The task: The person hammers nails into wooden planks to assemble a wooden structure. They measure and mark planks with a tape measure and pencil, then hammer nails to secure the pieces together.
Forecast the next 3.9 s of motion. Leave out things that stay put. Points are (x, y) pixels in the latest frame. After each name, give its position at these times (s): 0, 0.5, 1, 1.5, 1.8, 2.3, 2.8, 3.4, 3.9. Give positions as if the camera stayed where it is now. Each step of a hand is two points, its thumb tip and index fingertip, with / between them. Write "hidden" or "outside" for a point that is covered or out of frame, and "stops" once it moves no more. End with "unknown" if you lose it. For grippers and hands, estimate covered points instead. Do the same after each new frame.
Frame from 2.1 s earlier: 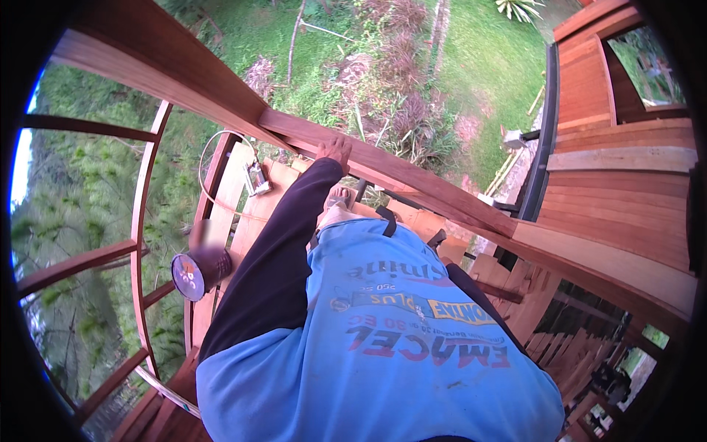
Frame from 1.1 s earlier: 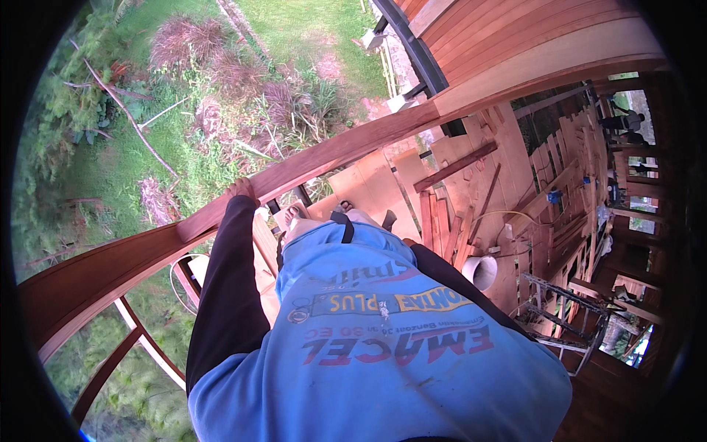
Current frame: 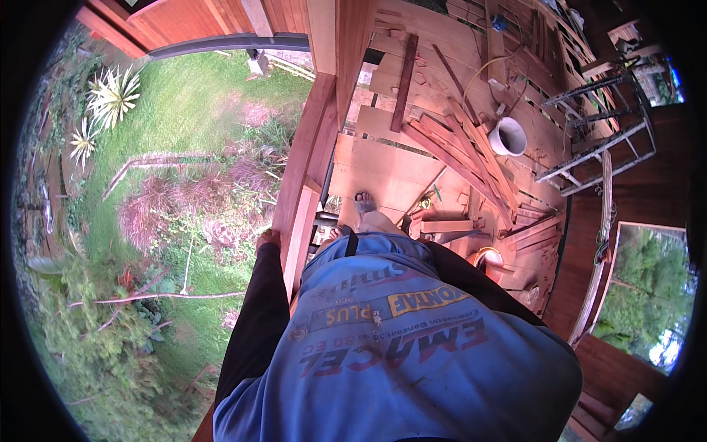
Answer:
hatchet with dark handle: hidden (402, 234) (413, 239) (441, 228) (446, 217) (454, 226) (427, 231) (425, 228) (413, 252)
left hand: (279, 231)/(272, 230) (274, 233)/(269, 228) (276, 227)/(265, 220) (316, 179)/(309, 169) (351, 176)/(342, 169) (357, 152)/(349, 148) (395, 143)/(393, 139) (370, 173)/(381, 170) (380, 173)/(385, 168)
right hand: (406, 238)/(415, 240) (403, 253)/(411, 255) (409, 255)/(415, 260) (422, 238)/(426, 245) (432, 222)/(435, 231) (434, 226)/(436, 227) (412, 222)/(404, 228) (414, 225)/(408, 226) (410, 253)/(405, 253)

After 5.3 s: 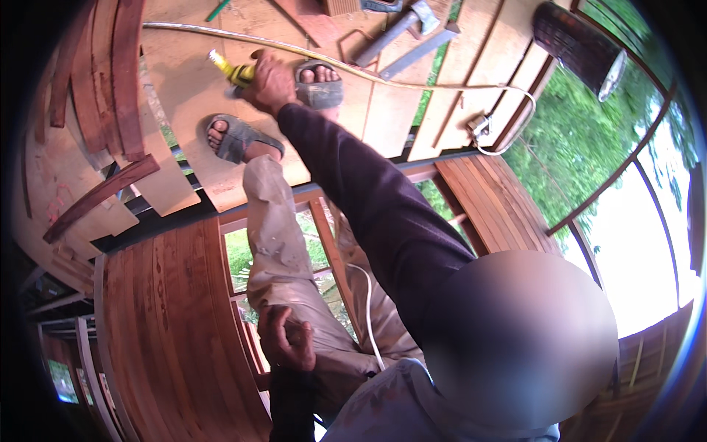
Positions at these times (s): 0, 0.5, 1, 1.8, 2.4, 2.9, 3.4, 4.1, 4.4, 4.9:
yellow tape measure: (242, 75) (285, 263) (349, 276) (504, 286) (480, 236) (486, 249) (511, 311) stops
left hand: (305, 325)/(286, 310) (262, 266)/(256, 248) (319, 254)/(317, 253) (324, 263)/(311, 249) (334, 255)/(317, 241) (330, 248)/(312, 239) (326, 244)/(306, 234) (324, 243)/(303, 234) unknown
right hand: (237, 91)/(257, 65) (292, 288)/(267, 247) (356, 299)/(345, 267) (498, 286)/(502, 282) (477, 237)/(484, 235) (483, 250)/(488, 249) (505, 311)/(514, 302) stops

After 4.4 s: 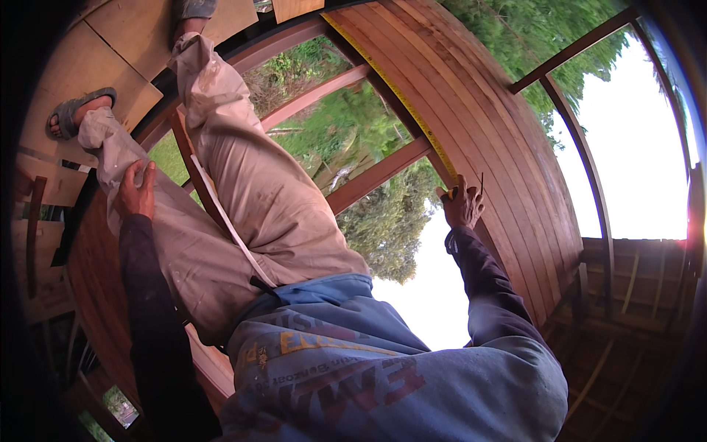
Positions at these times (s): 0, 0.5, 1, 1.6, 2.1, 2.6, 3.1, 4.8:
yellow tape measure: (455, 193) (454, 191) (416, 182) (379, 186) (426, 170) (439, 159) (448, 169) (380, 220)
right hand: (442, 192)/(461, 177) (444, 193)/(464, 176) (408, 170)/(411, 174) (367, 171)/(374, 180) (414, 162)/(424, 168) (433, 152)/(440, 153) (441, 160)/(446, 159) (377, 202)/(370, 209)

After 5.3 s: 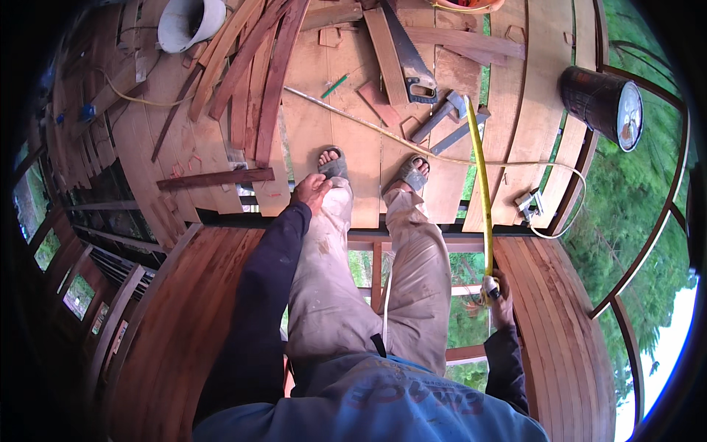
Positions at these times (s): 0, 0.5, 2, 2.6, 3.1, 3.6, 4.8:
yellow tape measure: (490, 290) (485, 167) (467, 81) (458, 71) (454, 78) stops
handsaw with black handle: (410, 59) (410, 59) (410, 59) (410, 59) (413, 59) (414, 69) (513, 133)
smooth reddish-brown plank: (273, 86) (273, 86) (273, 86) (273, 86) (273, 86) (273, 86) (304, 53)
left hand: (331, 184)/(324, 179) (330, 106)/(324, 98) (383, 103)/(393, 90) (382, 102)/(393, 90) (382, 101)/(393, 88) (384, 98)/(393, 86) (309, 62)/(293, 55)
right hand: (491, 284)/(489, 276) (477, 166)/(484, 158) (465, 87)/(475, 79) (456, 75)/(464, 67) (429, 75)/(435, 62) (421, 81)/(423, 81) (514, 146)/(513, 148)

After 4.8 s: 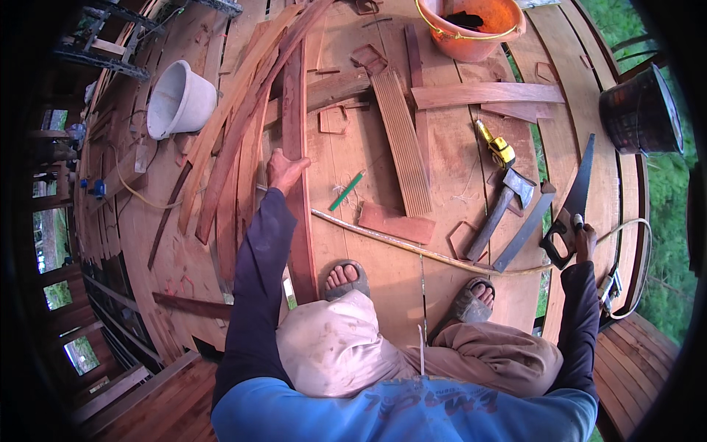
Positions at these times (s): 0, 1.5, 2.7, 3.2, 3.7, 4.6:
handsaw with black handle: (574, 204) (556, 211) stops
smooth reddish-brown plank: (295, 149) (309, 180) (150, 124) (155, 127) (193, 146) (293, 164)
reddish plank with black stains: hidden hidden (150, 144) (155, 136) (200, 142) (302, 168)
left hand: (303, 162)/(283, 155) (362, 179)/(364, 153) (85, 124)/(88, 95) (156, 111)/(146, 88) (133, 103)/(179, 73) (300, 150)/(313, 158)
right hand: (578, 222)/(575, 225) (484, 172)/(484, 133) (457, 184)/(453, 165) (450, 179)/(446, 162) (351, 249)/(354, 197) (362, 267)/(374, 242)

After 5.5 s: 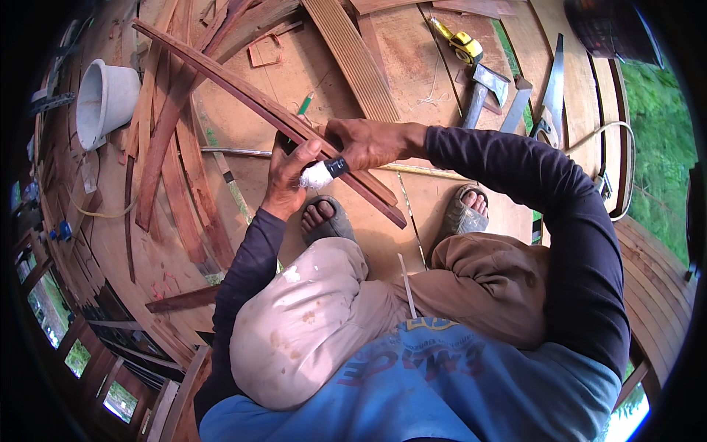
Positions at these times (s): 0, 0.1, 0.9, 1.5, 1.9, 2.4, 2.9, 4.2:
smooth reddish-brown plank: (282, 114) (279, 115) (270, 112) (287, 103) (291, 77) (290, 36) (269, 35) (274, 140)
reddish plank with black stains: (275, 123) (272, 124) (254, 129) (248, 133) (236, 128) (185, 139) (245, 110) (254, 118)
left hand: (313, 143)/(306, 117) (308, 145)/(303, 118) (269, 130)/(279, 117) (237, 122)/(252, 103) (252, 134)/(263, 124) (215, 194)/(213, 203) (193, 169)/(189, 189) (245, 208)/(233, 195)
right hand: (330, 173)/(336, 148) (326, 173)/(335, 147) (326, 162)/(337, 143) (337, 140)/(312, 121) (370, 103)/(357, 95) (433, 80)/(425, 66) (497, 69)/(488, 55) (420, 46)/(400, 33)

